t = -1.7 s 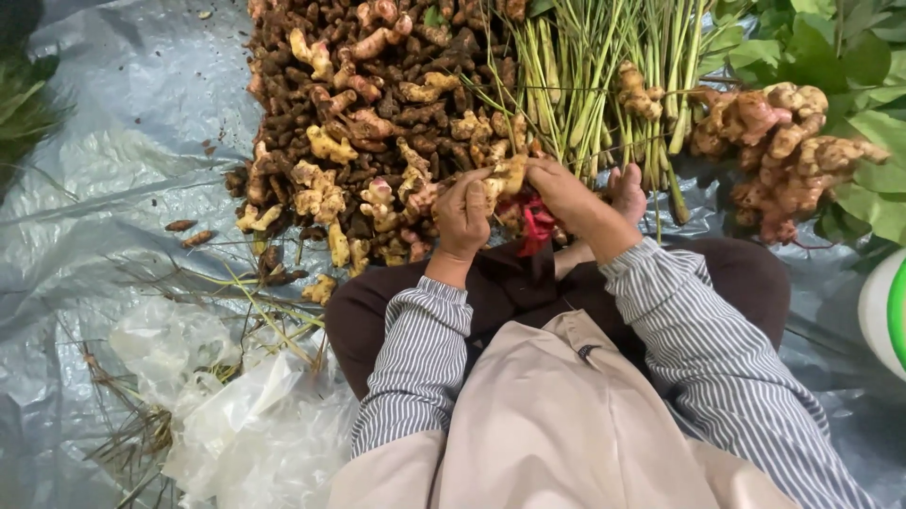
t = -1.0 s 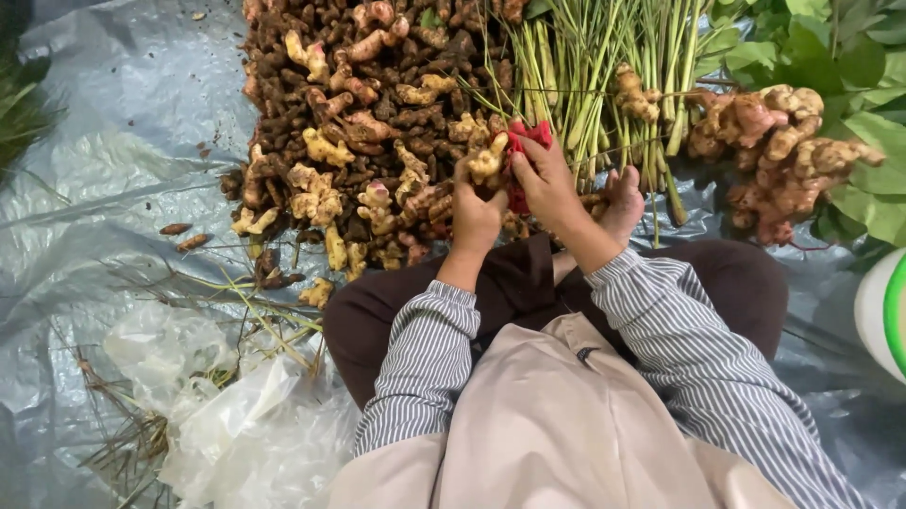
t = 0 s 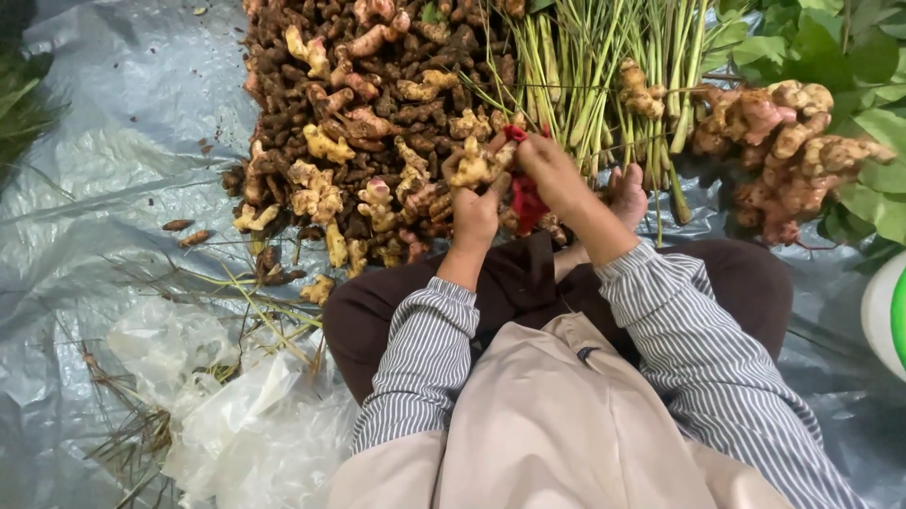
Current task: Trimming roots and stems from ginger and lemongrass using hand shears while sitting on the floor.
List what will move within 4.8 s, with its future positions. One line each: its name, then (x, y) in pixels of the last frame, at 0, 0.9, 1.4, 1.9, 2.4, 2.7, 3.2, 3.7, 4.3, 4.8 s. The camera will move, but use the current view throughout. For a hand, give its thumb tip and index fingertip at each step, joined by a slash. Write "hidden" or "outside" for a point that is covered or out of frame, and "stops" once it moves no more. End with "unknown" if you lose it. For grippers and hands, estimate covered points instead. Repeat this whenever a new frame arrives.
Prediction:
knobby pale yellow ginger root: (477, 165) (502, 164) (498, 176) (502, 172) (476, 156) (481, 161) (496, 147) (521, 162) (502, 155) (486, 161)
red cloth rag: (525, 191) (551, 124) (515, 162) (527, 163) (514, 156) (520, 159) (557, 157) (547, 176) (528, 172) (544, 151)
left hand: (507, 173)/(473, 154) (500, 165)/(494, 155) (508, 174)/(503, 166) (504, 179)/(500, 164) (476, 159)/(480, 138) (475, 165)/(486, 153) (499, 168)/(491, 155) (529, 190)/(516, 166) (511, 176)/(503, 161) (467, 157)/(472, 137)
right hand: (518, 158)/(509, 158) (537, 129)/(538, 120) (510, 157)/(515, 150) (515, 157)/(530, 154) (489, 170)/(495, 120) (497, 173)/(511, 126) (584, 110)/(555, 106) (548, 135)/(546, 139) (539, 143)/(531, 150) (562, 118)/(542, 116)

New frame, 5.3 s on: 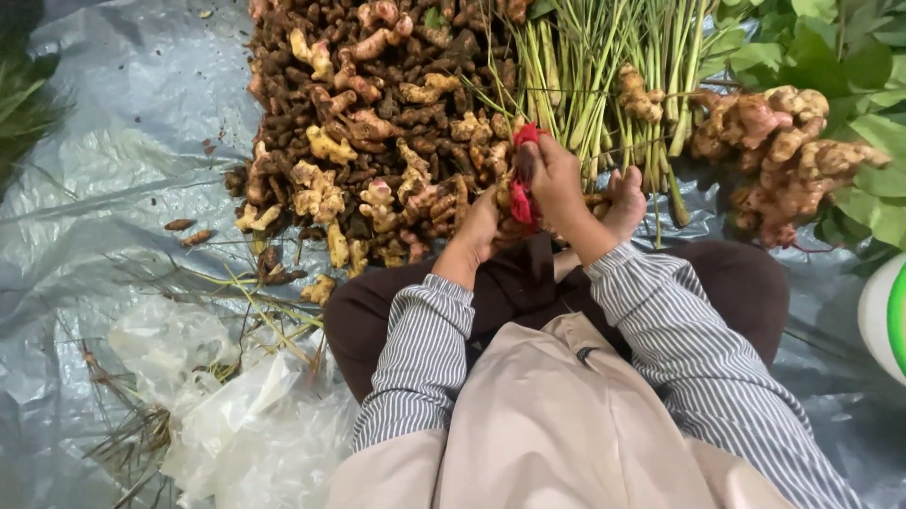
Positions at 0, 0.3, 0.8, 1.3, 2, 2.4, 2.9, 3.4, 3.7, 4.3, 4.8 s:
knobby pale yellow ginger root: (504, 195) (502, 176) (506, 193) (526, 190) (513, 199) (534, 212) (492, 174) (492, 193) (502, 196) (495, 162) (474, 156)
red cloth rag: (522, 175) (553, 157) (525, 176) (555, 187) (527, 184) (553, 199) (550, 162) (511, 170) (517, 176) (564, 155) (544, 144)
left hand: (504, 175)/(503, 207) (496, 175)/(487, 205) (509, 175)/(498, 210) (515, 173)/(544, 165) (515, 202)/(514, 205) (514, 190)/(528, 151) (476, 161)/(499, 189) (494, 176)/(486, 204) (510, 183)/(491, 206) (511, 167)/(491, 149) (477, 161)/(458, 162)
right hand: (523, 142)/(520, 157) (567, 117)/(557, 122) (512, 148)/(521, 176) (547, 128)/(543, 151) (520, 149)/(534, 175) (537, 148)/(538, 168) (606, 103)/(547, 117) (493, 182)/(491, 148) (505, 151)/(521, 164) (598, 92)/(585, 114) (536, 122)/(532, 105)

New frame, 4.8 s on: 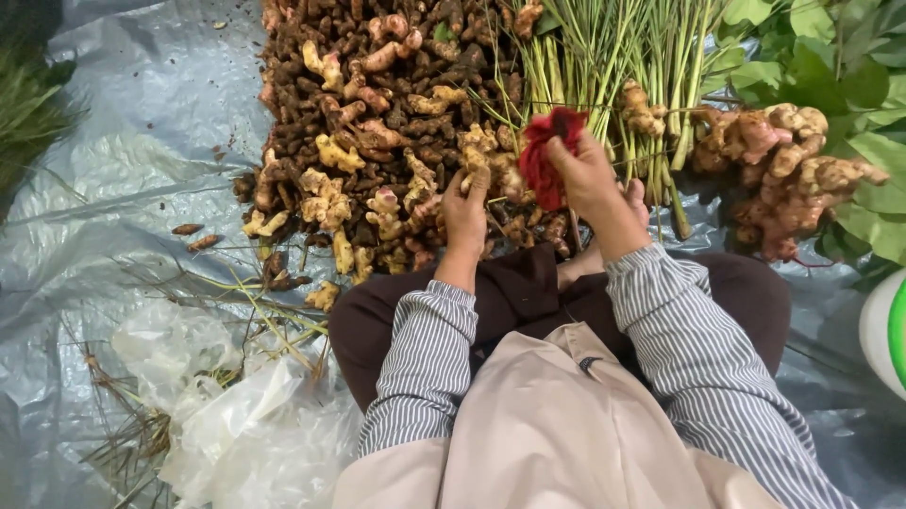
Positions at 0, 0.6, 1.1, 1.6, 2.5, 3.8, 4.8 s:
knobby pale yellow ginger root: (477, 167) (490, 177) (483, 187) (504, 197) (518, 200) (499, 188) (528, 205)
red cloth rag: (546, 156) (539, 179) (503, 205) (522, 223) (543, 215) (535, 191) (544, 201)
left hand: (481, 171)/(462, 172) (488, 172)/(475, 168) (474, 178)/(486, 176) (514, 191)/(508, 195) (532, 212)/(517, 220) (511, 191)/(504, 221) (555, 220)/(538, 196)
right hand: (539, 134)/(535, 118) (557, 146)/(546, 148) (494, 199)/(495, 173) (518, 175)/(530, 187) (525, 171)/(542, 178) (518, 169)/(532, 158) (519, 190)/(531, 173)

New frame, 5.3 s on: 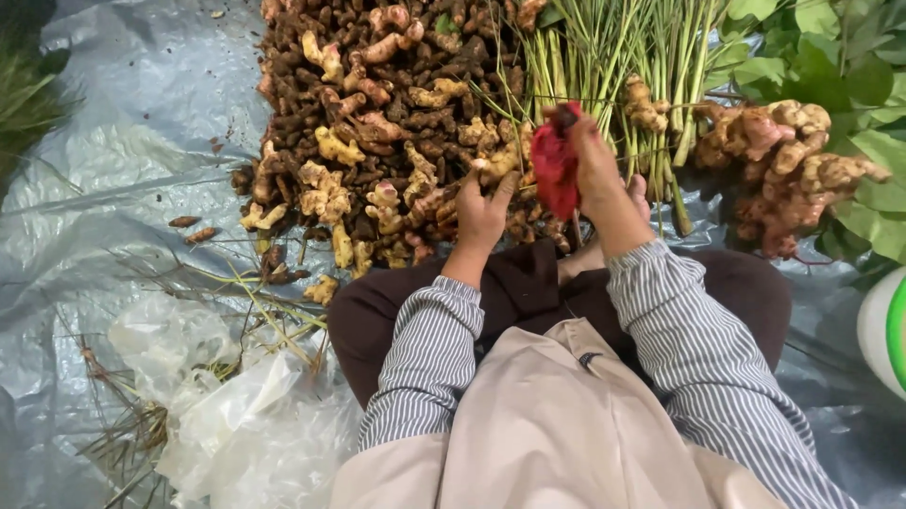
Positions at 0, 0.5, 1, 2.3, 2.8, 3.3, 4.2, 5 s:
knobby pale yellow ginger root: (497, 164) (522, 171) (483, 172) (486, 182) (482, 177) (475, 187) (444, 176) (520, 210)
red cloth rag: (556, 161) (555, 197) (518, 157) (512, 216) (506, 209) (504, 201) (544, 168) (544, 206)
left hand: (511, 174)/(506, 172) (540, 198)/(523, 178) (500, 169)/(495, 190) (496, 171)/(487, 185) (491, 167)/(486, 185) (468, 160)/(471, 183) (434, 169)/(451, 166) (531, 197)/(525, 204)
right hand: (593, 120)/(554, 112) (555, 136)/(557, 159) (514, 167)/(493, 146) (516, 216)/(511, 186) (502, 217)/(508, 202) (484, 229)/(487, 181) (545, 142)/(591, 105) (527, 180)/(535, 191)

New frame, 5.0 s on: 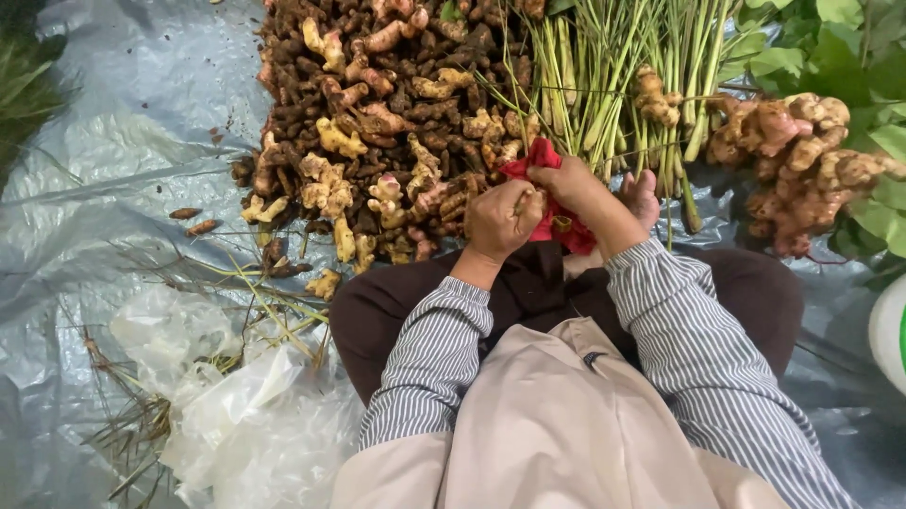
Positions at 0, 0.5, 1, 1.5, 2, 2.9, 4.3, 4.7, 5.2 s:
knobby pale yellow ginger root: (525, 205) (511, 191) (500, 189) (493, 189) (523, 203) (514, 182) (513, 143) (508, 151) (507, 188)
red cloth rag: (549, 201) (552, 158) (570, 154) (507, 186) (549, 216) (529, 225) (531, 166) (561, 150) (510, 163)
left hand: (536, 192)/(530, 199) (473, 168)/(494, 180) (468, 158)/(485, 179) (473, 167)/(487, 183) (520, 182)/(526, 193) (475, 173)/(497, 179) (500, 163)/(507, 148) (492, 160)/(497, 143) (514, 207)/(524, 185)
right hand: (532, 175)/(541, 186) (552, 161)/(561, 138) (584, 118)/(608, 149) (512, 162)/(518, 186) (530, 162)/(533, 175) (524, 167)/(515, 170) (516, 163)/(525, 157) (599, 120)/(569, 125) (507, 178)/(516, 145)

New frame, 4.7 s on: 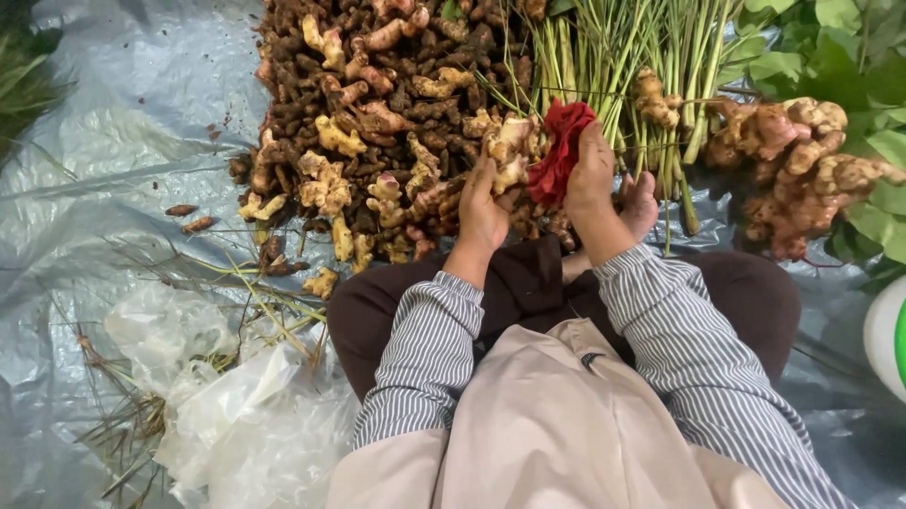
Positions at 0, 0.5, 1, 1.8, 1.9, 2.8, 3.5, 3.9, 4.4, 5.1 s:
knobby pale yellow ginger root: (507, 151) (506, 188) (542, 170) (527, 178) (531, 168) (527, 192) (497, 178) (501, 183) (520, 191) (498, 159)
red cloth rag: (559, 150) (509, 162) (568, 160) (548, 153) (555, 178) (552, 208) (520, 201) (522, 203) (542, 220) (531, 153)
left hand: (490, 159)/(496, 143) (513, 206)/(523, 185) (544, 210)/(538, 159) (531, 213)/(526, 163) (547, 194)/(542, 163) (519, 181)/(524, 175) (501, 168)/(495, 160) (504, 171)/(501, 165) (519, 182)/(517, 174) (505, 161)/(504, 155)
right hand: (597, 120)/(567, 125) (506, 177)/(515, 144) (582, 111)/(574, 130) (538, 139)/(549, 149) (560, 128)/(550, 139) (538, 164)/(533, 169) (518, 183)/(513, 175) (525, 180)/(520, 180) (528, 177)/(530, 180) (523, 155)/(534, 135)

